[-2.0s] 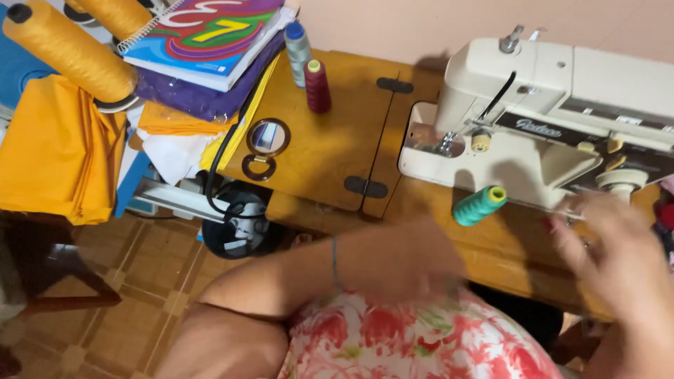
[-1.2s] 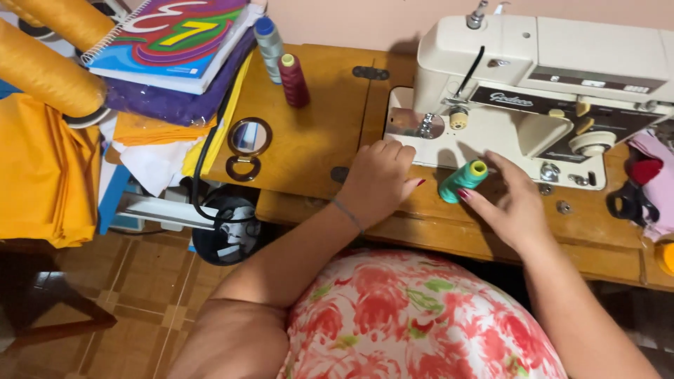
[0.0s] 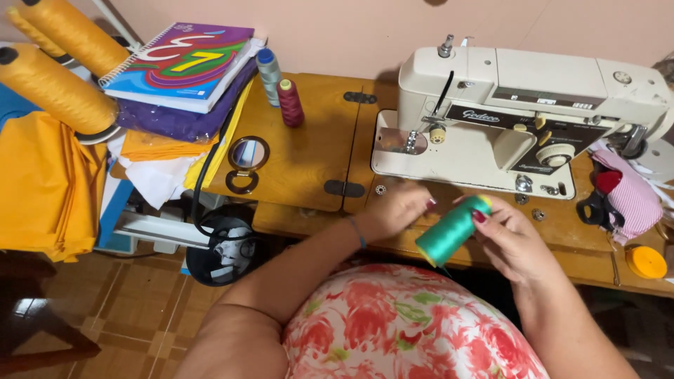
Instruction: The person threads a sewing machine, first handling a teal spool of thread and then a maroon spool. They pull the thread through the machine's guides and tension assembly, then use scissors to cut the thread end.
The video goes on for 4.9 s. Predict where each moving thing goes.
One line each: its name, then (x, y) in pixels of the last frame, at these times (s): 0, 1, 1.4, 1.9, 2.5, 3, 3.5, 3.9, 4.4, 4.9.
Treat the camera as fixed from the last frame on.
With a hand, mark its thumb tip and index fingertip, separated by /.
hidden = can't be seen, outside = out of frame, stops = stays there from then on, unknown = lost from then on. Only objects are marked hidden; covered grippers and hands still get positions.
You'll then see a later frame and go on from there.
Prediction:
teal thread spool: (453, 231) (454, 242) (456, 226) (443, 230) (438, 226) (430, 231) (411, 224) (437, 212) (440, 197) (439, 193)
metal bobbin with teal thread: (380, 191) (380, 191) (380, 191) (380, 191) (380, 191) (380, 191) (380, 191) (380, 191) (380, 191) (399, 201)
left hand: (426, 206)/(431, 206) (408, 255)/(410, 259) (418, 248)/(425, 246) (413, 231)/(415, 228) (421, 230)/(412, 240) (421, 235)/(444, 186) (445, 238)/(448, 215) (444, 242)/(441, 170) (385, 206)/(383, 181) (403, 209)/(405, 195)
right hand: (475, 215)/(461, 202) (461, 271)/(451, 231) (456, 253)/(458, 213) (441, 254)/(448, 221) (436, 251)/(445, 215) (452, 232)/(425, 234) (434, 249)/(430, 213) (429, 225)/(442, 198) (430, 217)/(449, 200) (434, 230)/(439, 217)

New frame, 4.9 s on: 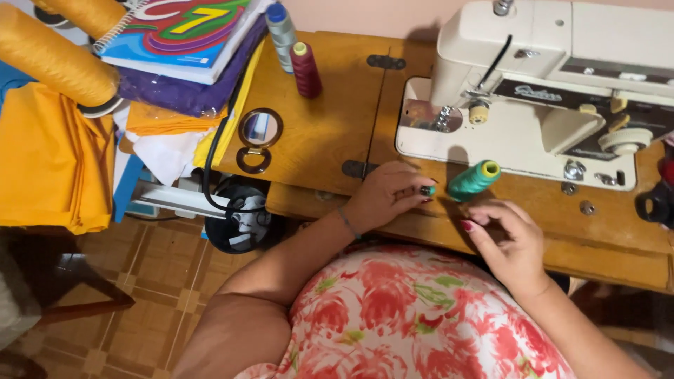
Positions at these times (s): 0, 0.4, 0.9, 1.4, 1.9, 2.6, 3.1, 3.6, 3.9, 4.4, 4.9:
metal bobbin with teal thread: (428, 191) (458, 214) (461, 230) (461, 243) (457, 255) (460, 252) (450, 250) (460, 290) (454, 292) (443, 298) (480, 223)
left hand: (431, 198)/(435, 183) (451, 216)/(466, 207) (449, 232)/(472, 220) (455, 249)/(469, 233) (459, 258)/(466, 249) (471, 260)/(480, 249) (445, 253)/(454, 247) (461, 293)/(469, 293) (448, 315)/(455, 312) (439, 300)/(452, 290) (473, 231)/(475, 213)
right hand: (464, 223)/(472, 210) (454, 221)/(456, 196) (455, 236)/(458, 212) (466, 255)/(458, 238) (453, 270)/(450, 250) (455, 254)/(452, 245) outside outside outside outside outside

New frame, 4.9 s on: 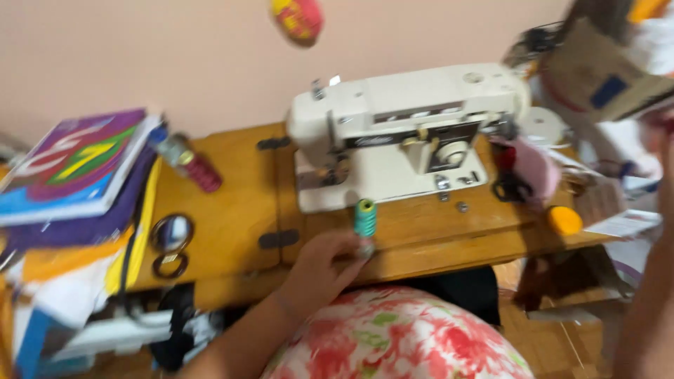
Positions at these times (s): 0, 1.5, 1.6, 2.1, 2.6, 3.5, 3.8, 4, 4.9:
metal bobbin with teal thread: (364, 251) (362, 233) (362, 235) (363, 233) (364, 234) (386, 227) (370, 216) (365, 211) (442, 159)
left hand: (363, 259)/(360, 243) (371, 240)/(372, 202) (371, 240)/(374, 201) (370, 239)/(372, 199) (374, 239)/(373, 194) (391, 238)/(387, 188) (378, 224)/(363, 180) (377, 221)/(367, 192) (380, 234)/(374, 208)
right hand: (637, 128)/(621, 127) (382, 225)/(386, 224) (384, 226)/(387, 225) (379, 230)/(379, 231) (379, 229)/(380, 229) (398, 221)/(402, 221) (380, 209)/(382, 209) (373, 208)/(375, 206) (376, 250)/(379, 224)

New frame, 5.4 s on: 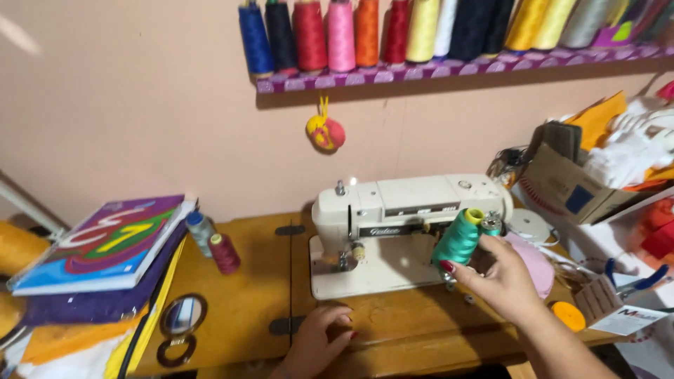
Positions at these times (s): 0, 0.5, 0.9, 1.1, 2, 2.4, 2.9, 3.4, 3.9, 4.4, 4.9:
teal thread spool: (458, 240) (348, 309) (264, 234) stops
maroon thread spool: (223, 254) (223, 254) (223, 254) (223, 254) (351, 310) (382, 310) (381, 320) (387, 324) (385, 336) (381, 336) (392, 320)
metal bobbin with teal thread: (491, 222) (352, 311) (268, 227) stops
left hand: (351, 330)/(351, 310) (347, 327)/(340, 306) (270, 240)/(260, 226) (266, 237)/(254, 224) (353, 309)/(344, 302) (370, 325)/(368, 296) (375, 336)/(364, 323) (352, 325)/(351, 323) (372, 347)/(376, 319) (373, 337)/(372, 332) (358, 346)/(349, 351)
right hand: (450, 269)/(452, 247) (358, 334)/(363, 299) (353, 329)/(349, 309) (354, 328)/(348, 311) (364, 327)/(359, 291) (390, 327)/(381, 298) (395, 331)/(378, 312) (405, 331)/(382, 318) (392, 356)/(395, 313) (384, 352)/(387, 320) (402, 339)/(415, 301)

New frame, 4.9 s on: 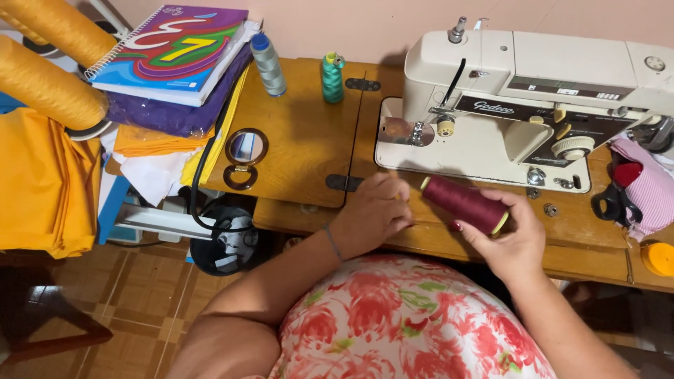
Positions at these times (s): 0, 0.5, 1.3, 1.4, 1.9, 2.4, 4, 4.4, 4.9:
maroon thread spool: (464, 205) (463, 202) (438, 234) (441, 229) (431, 173) stops
left hand: (415, 219)/(403, 221) (436, 234)/(437, 186) (237, 108)/(257, 131) (280, 133)/(312, 153) (448, 202)/(462, 211) (477, 235)/(495, 241) (410, 264)/(441, 265) (423, 241)/(433, 237) (449, 254)/(457, 250)
right hand: (463, 225)/(494, 193) (469, 215)/(486, 187) (456, 242)/(421, 228) (446, 245)/(428, 224) (414, 204)/(416, 173) (536, 222)/(548, 199) unknown

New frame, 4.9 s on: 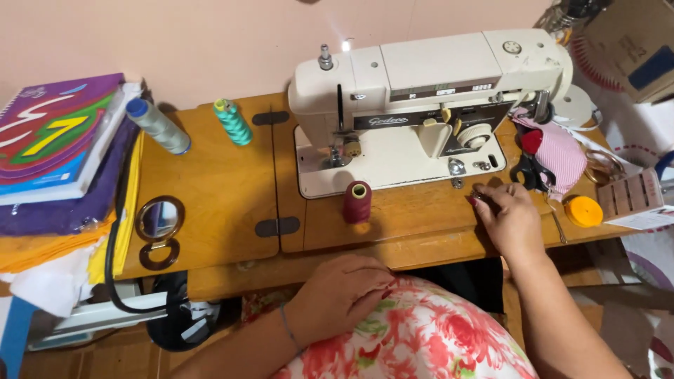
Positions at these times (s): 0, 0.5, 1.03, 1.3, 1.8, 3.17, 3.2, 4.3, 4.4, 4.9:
empty metal bobbin: (476, 196) (396, 269) (323, 287) (331, 298) (345, 300) (362, 243) (362, 243) (373, 256) (371, 250) (371, 249)
left hand: (385, 289)/(393, 280) (381, 287)/(386, 272) (320, 295)/(319, 280) (330, 309)/(327, 290) (343, 311)/(342, 292) (362, 253)/(363, 229) (362, 254)/(363, 229) (371, 262)/(370, 246) stops
right hand: (474, 202)/(479, 185) (406, 278)/(402, 257) (466, 224)/(463, 199) unknown

